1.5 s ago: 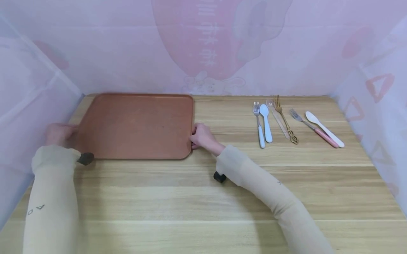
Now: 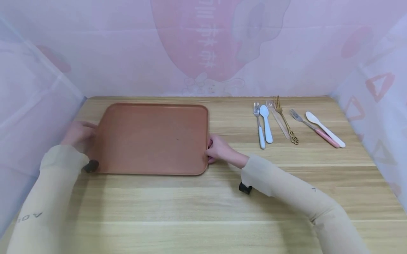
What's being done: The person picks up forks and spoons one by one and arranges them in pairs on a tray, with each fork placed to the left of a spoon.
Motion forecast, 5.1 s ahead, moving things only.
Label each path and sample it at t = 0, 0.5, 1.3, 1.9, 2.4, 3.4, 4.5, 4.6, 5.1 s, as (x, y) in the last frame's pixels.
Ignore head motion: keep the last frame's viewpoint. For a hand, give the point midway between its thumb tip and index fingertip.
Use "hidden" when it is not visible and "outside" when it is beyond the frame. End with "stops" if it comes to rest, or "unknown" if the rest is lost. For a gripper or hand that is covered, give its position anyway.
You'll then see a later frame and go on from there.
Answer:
brown rectangular tray: (153, 138) (159, 143) (168, 149) (179, 155) (185, 158) (196, 164) stops
left hand: (92, 130) (98, 135) (105, 143) (115, 148) (120, 152) (130, 157) stops
right hand: (203, 150) (210, 156) (222, 163) (235, 168) (242, 171) (255, 177) (265, 151) (264, 147) (259, 135)

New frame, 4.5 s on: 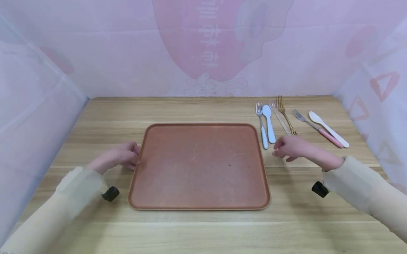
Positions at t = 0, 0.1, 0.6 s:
right hand: (268, 152) (267, 148) (262, 136)

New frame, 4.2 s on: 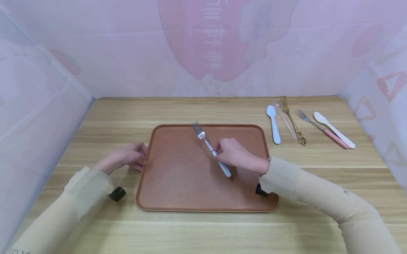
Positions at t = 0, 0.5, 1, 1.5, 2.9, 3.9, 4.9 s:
metal fork with white handle: (212, 150) (203, 154) (194, 156) (187, 156) (163, 158) (160, 159) (159, 160)
right hand: (209, 156) (200, 160) (191, 162) (182, 161) (156, 165) stops

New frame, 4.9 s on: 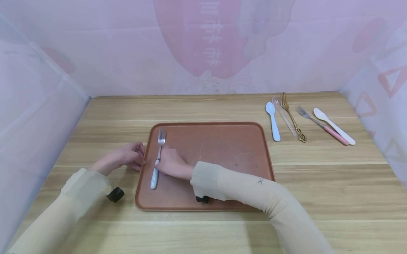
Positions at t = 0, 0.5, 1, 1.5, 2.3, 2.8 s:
right hand: (154, 163) (167, 168) (179, 161) (195, 159) (224, 156) (239, 147)

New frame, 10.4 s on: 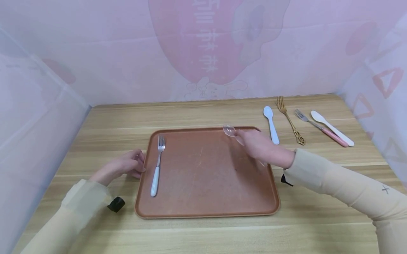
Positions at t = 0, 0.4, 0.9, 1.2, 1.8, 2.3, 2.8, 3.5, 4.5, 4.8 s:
clear plastic spoon: (245, 146) (237, 149) (226, 151) (220, 152) (212, 154) (205, 157) (195, 158) (183, 161) (177, 163) (177, 162)
right hand: (226, 134) (219, 136) (211, 140) (212, 147) (204, 151) (198, 156) (189, 157) (178, 160) (173, 161) (172, 160)

